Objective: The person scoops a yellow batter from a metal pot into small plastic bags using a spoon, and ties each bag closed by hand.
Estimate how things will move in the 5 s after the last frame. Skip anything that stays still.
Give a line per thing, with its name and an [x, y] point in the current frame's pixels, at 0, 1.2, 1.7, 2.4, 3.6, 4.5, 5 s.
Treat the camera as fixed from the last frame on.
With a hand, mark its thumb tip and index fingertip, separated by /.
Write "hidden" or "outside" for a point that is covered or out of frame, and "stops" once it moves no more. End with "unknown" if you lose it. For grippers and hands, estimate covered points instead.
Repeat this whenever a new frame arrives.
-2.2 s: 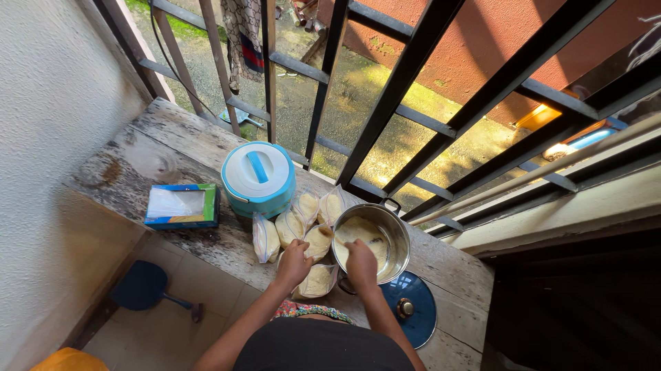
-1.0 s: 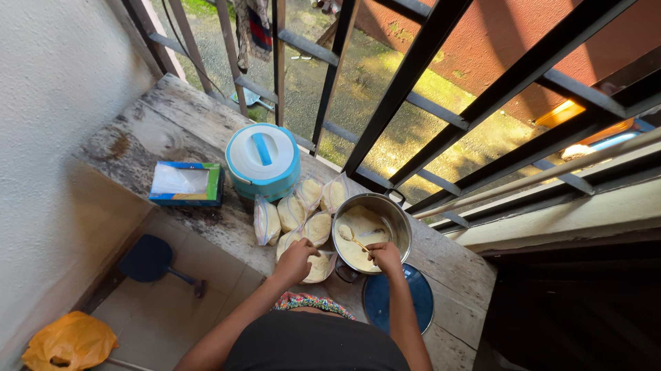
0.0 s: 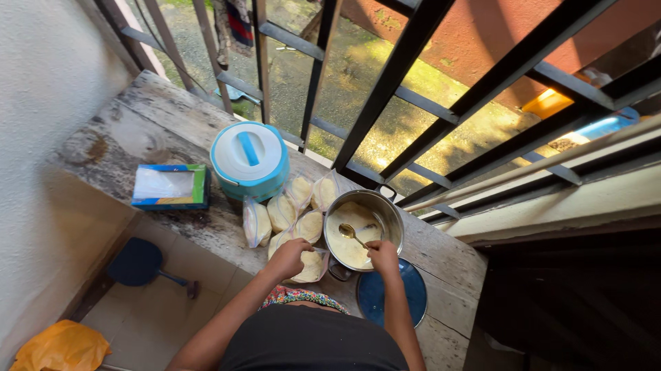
gold metal spoon: [355, 238] [346, 239] [298, 254] [353, 232] [346, 233] [325, 207] [360, 222]
left hand: [296, 259]/[312, 251] [280, 255]/[268, 256] [274, 251]/[270, 254] [309, 261]/[307, 251] [288, 234]/[283, 215] [294, 238]/[290, 223] [322, 263]/[326, 241]
right hand: [370, 250]/[363, 244] [366, 250]/[357, 245] [318, 259]/[311, 254] [362, 244]/[360, 238] [361, 247]/[353, 242] [337, 223]/[333, 215] [366, 233]/[364, 225]

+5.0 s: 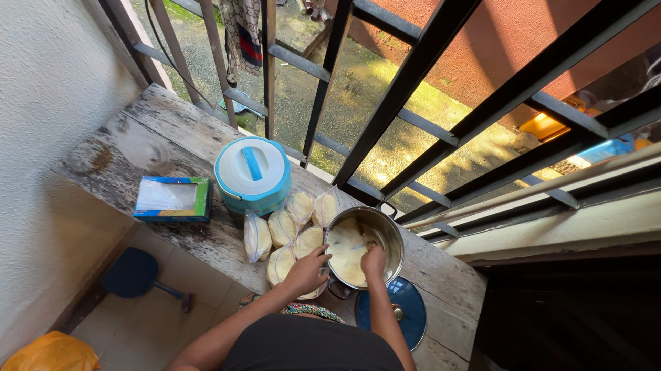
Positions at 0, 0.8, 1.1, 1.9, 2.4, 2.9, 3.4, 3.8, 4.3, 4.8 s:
gold metal spoon: [364, 237] [351, 247] [350, 240] [319, 206] [359, 242] [345, 253] [350, 250] [342, 247] [304, 270] [305, 275]
left hand: [326, 278]/[329, 255] [323, 270]/[326, 252] [314, 253]/[314, 237] [308, 247]/[308, 230] [323, 263]/[325, 250] [329, 272]/[329, 254] [309, 266]/[308, 254] [282, 266]/[263, 256] [275, 272]/[270, 276] [279, 276]/[270, 273]
right hand: [369, 249]/[367, 241] [360, 259]/[353, 251] [360, 257]/[354, 249] [331, 224]/[328, 214] [368, 250]/[365, 247] [356, 264]/[351, 256] [361, 260]/[354, 254] [356, 263]/[349, 258] [322, 275]/[317, 270] [325, 278]/[320, 280]

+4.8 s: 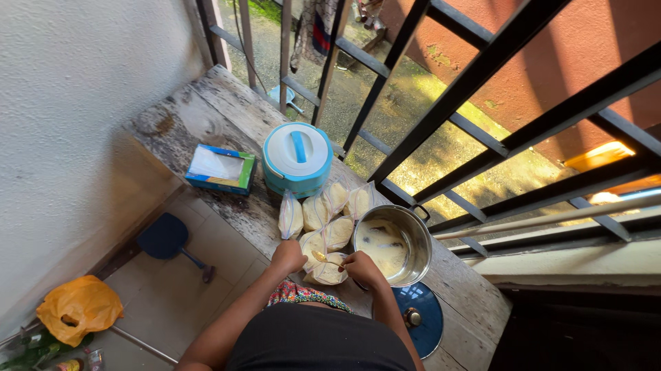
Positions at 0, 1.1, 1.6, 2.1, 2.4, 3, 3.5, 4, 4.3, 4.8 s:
gold metal spoon: [328, 262] [369, 245] [373, 240] [378, 221] [376, 210] [389, 225] [376, 254] [373, 250] [376, 240] [347, 203]
left hand: [303, 258]/[295, 255] [347, 264]/[355, 243] [345, 256]/[352, 233] [350, 242]/[354, 220] [356, 244]/[359, 219] [357, 258]/[356, 219] [366, 271]/[359, 223] [363, 268]/[357, 223] [358, 251]/[348, 216] [346, 232]/[331, 200]
right hand: [347, 267]/[342, 269] [379, 254]/[371, 248] [382, 257]/[375, 248] [387, 241]/[380, 234] [385, 228]/[380, 218] [399, 240]/[397, 235] [389, 263]/[383, 259] [386, 261]/[380, 258] [391, 253]/[385, 250] [361, 215]/[356, 212]

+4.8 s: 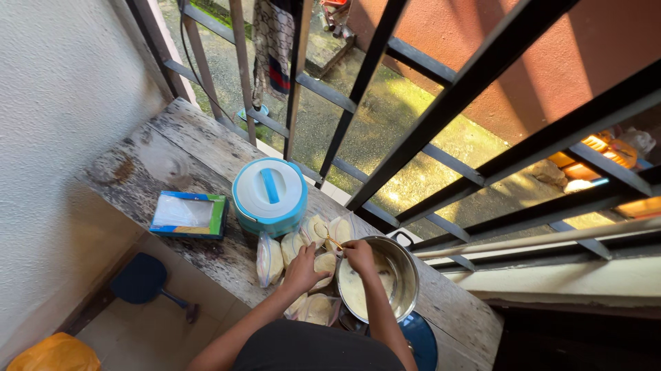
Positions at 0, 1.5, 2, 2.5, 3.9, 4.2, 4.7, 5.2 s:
gold metal spoon: [330, 239] [362, 286] [361, 279] [324, 253] [359, 287] [358, 286] [353, 285] [332, 304]
left hand: [330, 275]/[312, 241] [347, 314]/[338, 264] [316, 270]/[305, 250] [309, 275]/[295, 258] [348, 317]/[338, 267] [348, 315]/[338, 267] [317, 288]/[312, 278] [305, 295]/[306, 286]
right hand: [345, 251]/[340, 248] [370, 294]/[363, 287] [377, 294]/[370, 287] [341, 265]/[335, 259] [372, 294]/[367, 290] [369, 296]/[365, 293] [371, 298]/[364, 294] [353, 316]/[347, 309]

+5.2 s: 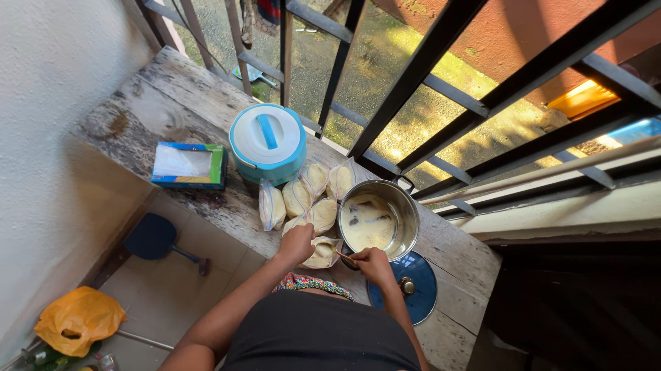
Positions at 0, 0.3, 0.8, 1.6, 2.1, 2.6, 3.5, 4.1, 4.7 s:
gold metal spoon: [337, 253] [358, 234] [373, 241] [360, 228] [314, 242] [353, 220] [353, 235] [348, 215] [315, 195]
left hand: [310, 244]/[310, 236] [318, 243]/[318, 232] [348, 257]/[346, 224] [301, 231]/[287, 217] [286, 226]/[285, 225] [306, 232]/[302, 222] [334, 246]/[334, 228] [299, 216]/[299, 199] [290, 206]/[286, 197]
right hand: [357, 263]/[351, 256] [373, 248]/[368, 244] [384, 244]/[377, 240] [379, 240]/[373, 236] [332, 246]/[327, 241] [369, 234]/[364, 230] [365, 245]/[357, 240] [364, 229]/[358, 225] [328, 204]/[325, 200]

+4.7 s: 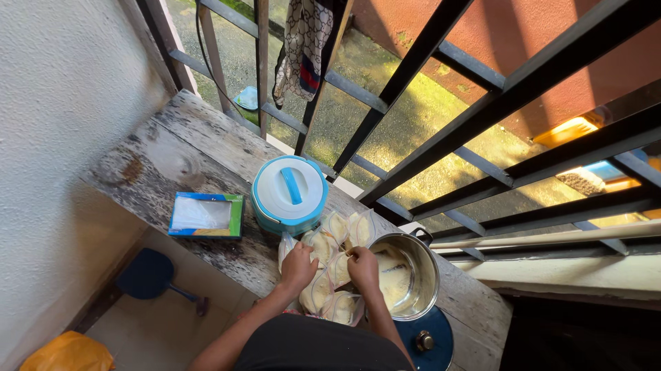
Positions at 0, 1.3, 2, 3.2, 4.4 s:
gold metal spoon: [340, 247] [333, 237] [391, 263] [377, 277] [352, 232]
left hand: [317, 260]/[312, 250] [311, 246]/[307, 245] [354, 293]/[354, 276] [356, 316]/[359, 283] [350, 302]/[344, 270]
right hand: [354, 257]/[350, 252] [330, 252]/[336, 255] [395, 278]/[395, 275] [390, 296]/[381, 287] [360, 251]/[358, 240]

